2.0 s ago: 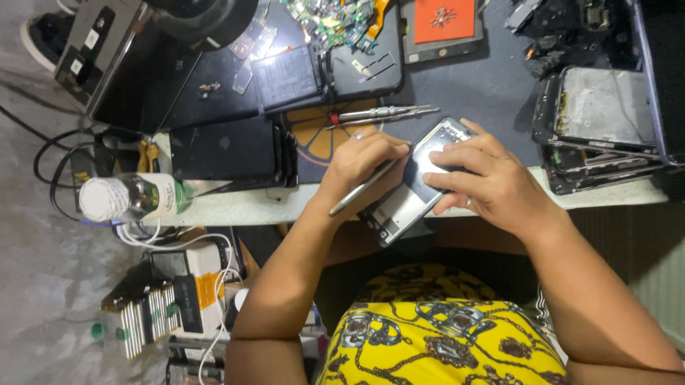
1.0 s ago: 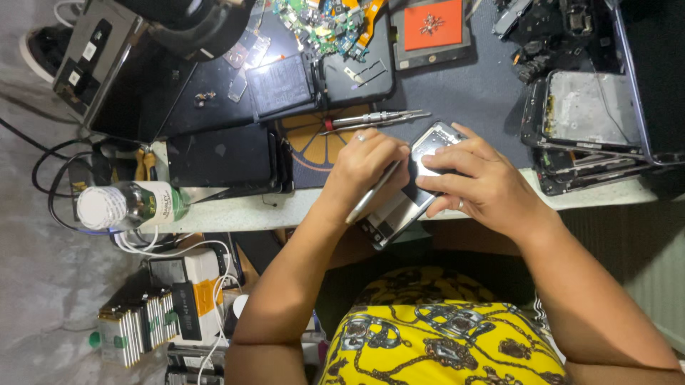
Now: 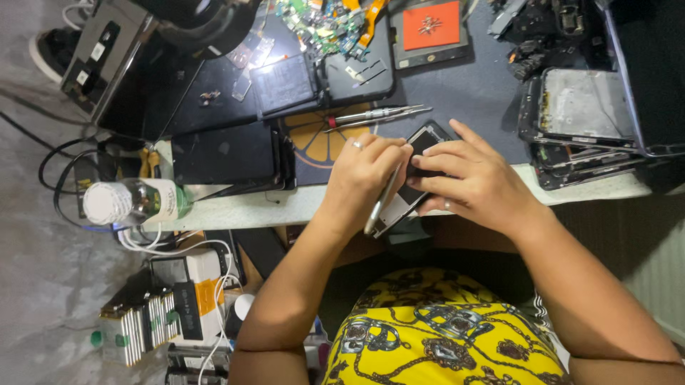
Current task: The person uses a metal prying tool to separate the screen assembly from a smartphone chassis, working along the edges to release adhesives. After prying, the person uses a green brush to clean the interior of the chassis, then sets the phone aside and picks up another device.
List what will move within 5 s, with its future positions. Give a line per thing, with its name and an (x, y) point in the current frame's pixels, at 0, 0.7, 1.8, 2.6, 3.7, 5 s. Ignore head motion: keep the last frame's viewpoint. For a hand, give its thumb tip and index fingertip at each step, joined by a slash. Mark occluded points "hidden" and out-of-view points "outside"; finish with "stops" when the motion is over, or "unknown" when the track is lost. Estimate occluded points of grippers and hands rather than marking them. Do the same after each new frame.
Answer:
silver metal prying tool: (384, 196) (394, 199) (383, 196) (371, 182) (377, 179) (377, 187)
left hand: (403, 162)/(407, 148) (400, 170)/(405, 150) (400, 170)/(400, 151) (398, 149)/(393, 141) (399, 152)/(394, 144) (396, 154)/(393, 144)
right hand: (425, 212)/(417, 183) (422, 121)/(418, 119) (429, 159)/(439, 127) (420, 160)/(401, 131) (421, 132)/(406, 126) (435, 217)/(436, 207)

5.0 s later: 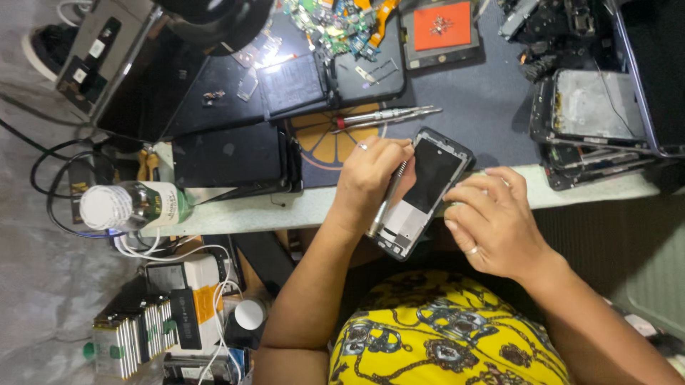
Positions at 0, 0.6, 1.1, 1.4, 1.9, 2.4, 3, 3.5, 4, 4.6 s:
silver metal prying tool: (391, 192) (385, 195) (387, 195) (401, 206) (405, 192) (405, 194) (398, 196) (393, 188) (409, 198) (404, 197)
left hand: (409, 160)/(408, 150) (404, 159)/(404, 149) (403, 160)/(403, 147) (408, 171)/(411, 155) (410, 166)/(417, 145) (412, 163)/(416, 144) (407, 167)/(415, 144) (406, 168)/(417, 146) (410, 171)/(416, 150) (412, 174)/(416, 152)
right hand: (447, 222)/(449, 212) (419, 190)/(425, 149) (419, 190)/(425, 146) (424, 189)/(424, 148) (431, 189)/(425, 149) (426, 190)/(424, 149) (422, 192)/(423, 154) (423, 196)/(425, 158) stops

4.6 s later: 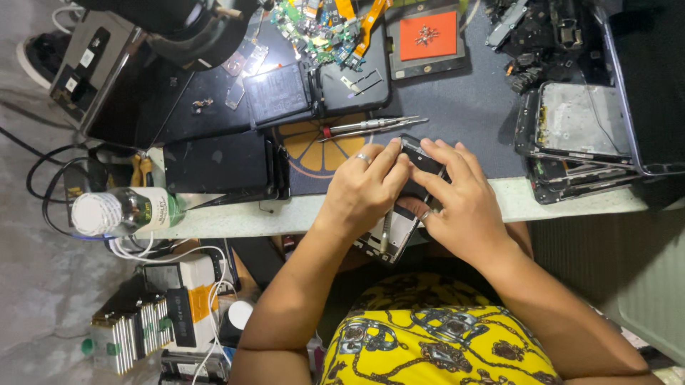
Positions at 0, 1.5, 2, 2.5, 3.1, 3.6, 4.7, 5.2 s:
open smartphone chassis: (404, 199) (408, 201) (404, 201) (412, 204) (433, 198) (439, 190) stops
silver metal prying tool: (390, 203) (383, 204) (380, 206) (379, 215) (358, 221) (371, 227) (366, 220) (365, 216)
left hand: (398, 181)/(402, 160) (393, 177)/(397, 165) (392, 174)/(394, 165) (388, 176)/(384, 174) (377, 185)/(376, 176) (379, 195)/(382, 175) stops
right hand: (404, 203)/(410, 166) (416, 142)/(423, 146) (430, 166)/(436, 158) (408, 214)/(419, 176) (403, 199)/(401, 165) (412, 198)/(409, 145) stops

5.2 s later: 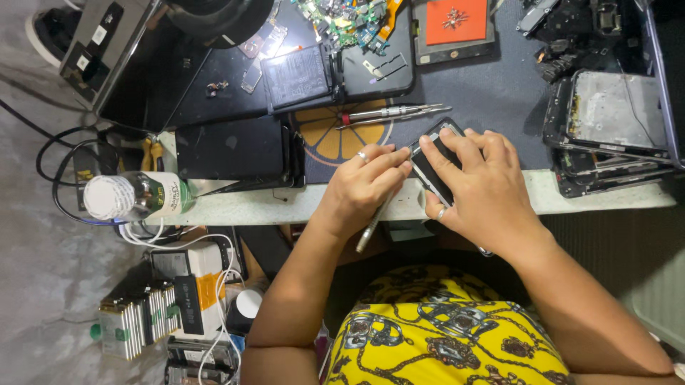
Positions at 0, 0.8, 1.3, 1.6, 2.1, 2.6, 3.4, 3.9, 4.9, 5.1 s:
left hand: (396, 184)/(400, 169) (399, 181)/(406, 166) (396, 185)/(404, 167) (399, 183)/(406, 168) (397, 181)/(403, 168) (397, 179)/(403, 167) (400, 178)/(405, 166) (406, 173)/(397, 175) (402, 172)/(393, 175) (399, 169)/(388, 176)
right hand: (429, 195)/(424, 141) (430, 195)/(427, 142) (430, 195)/(427, 143) (430, 195)/(426, 142) (427, 197)/(424, 145) (427, 202)/(423, 147) (424, 196)/(425, 143) (425, 150)/(421, 146) (456, 158)/(461, 162) (455, 221)/(470, 200)

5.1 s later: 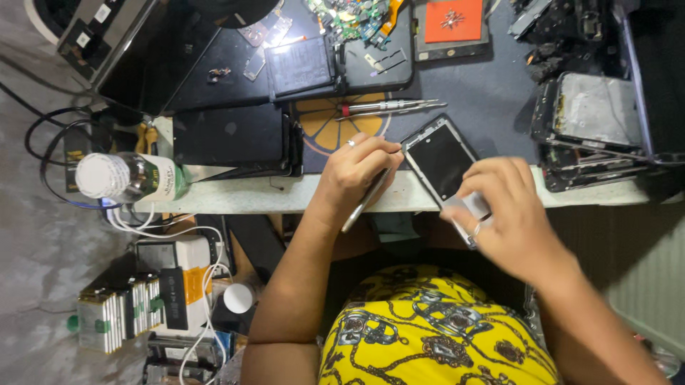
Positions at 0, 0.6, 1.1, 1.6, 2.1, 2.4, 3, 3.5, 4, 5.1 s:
open smartphone chassis: (453, 180) (454, 175) (453, 174) (451, 179) (451, 175) (447, 173) (447, 172) (432, 198) stops
silver metal prying tool: (369, 194) (378, 198) (355, 187) (365, 196) (371, 199) (373, 210) (376, 204) (383, 210) (404, 220) (409, 219)
left hand: (398, 158)/(388, 164) (392, 176)/(396, 157) (388, 168)/(378, 155) (391, 164)/(380, 168) (391, 168)/(385, 162) (397, 179)/(387, 178) (400, 180)/(390, 176) (401, 183)/(395, 184) (409, 179)/(405, 175) (415, 185)/(409, 185)
right hand: (451, 208)/(466, 188) (453, 231)/(451, 186) (457, 230)/(452, 185) (454, 233)/(448, 188) (454, 233)/(448, 187) (452, 232)/(444, 186) (443, 232)/(445, 187) (436, 175)/(456, 114) (432, 175)/(449, 129) (432, 174)/(450, 131)

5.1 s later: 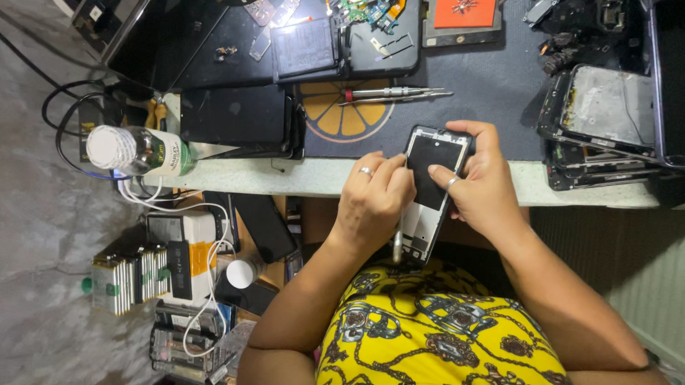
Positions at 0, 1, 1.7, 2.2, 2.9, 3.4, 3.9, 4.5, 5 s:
silver metal prying tool: (400, 214) (386, 196) (384, 227) (401, 217) (396, 212) (396, 217) (399, 216) (356, 208) (375, 223)
left hand: (409, 179)/(402, 179) (404, 161)/(400, 156) (402, 189)/(398, 182) (409, 183)/(404, 176) (411, 170)/(404, 171) (407, 178)/(403, 172) (411, 171)/(404, 174) (391, 169)/(385, 159) (397, 191)/(399, 180)
right hand: (429, 169)/(451, 125) (429, 166)/(451, 125) (433, 167)/(454, 124) (430, 167)/(454, 125) (433, 165)/(456, 123) (433, 165)/(456, 123) (432, 168)/(454, 125) (436, 164)/(458, 124) (439, 159)/(466, 119)

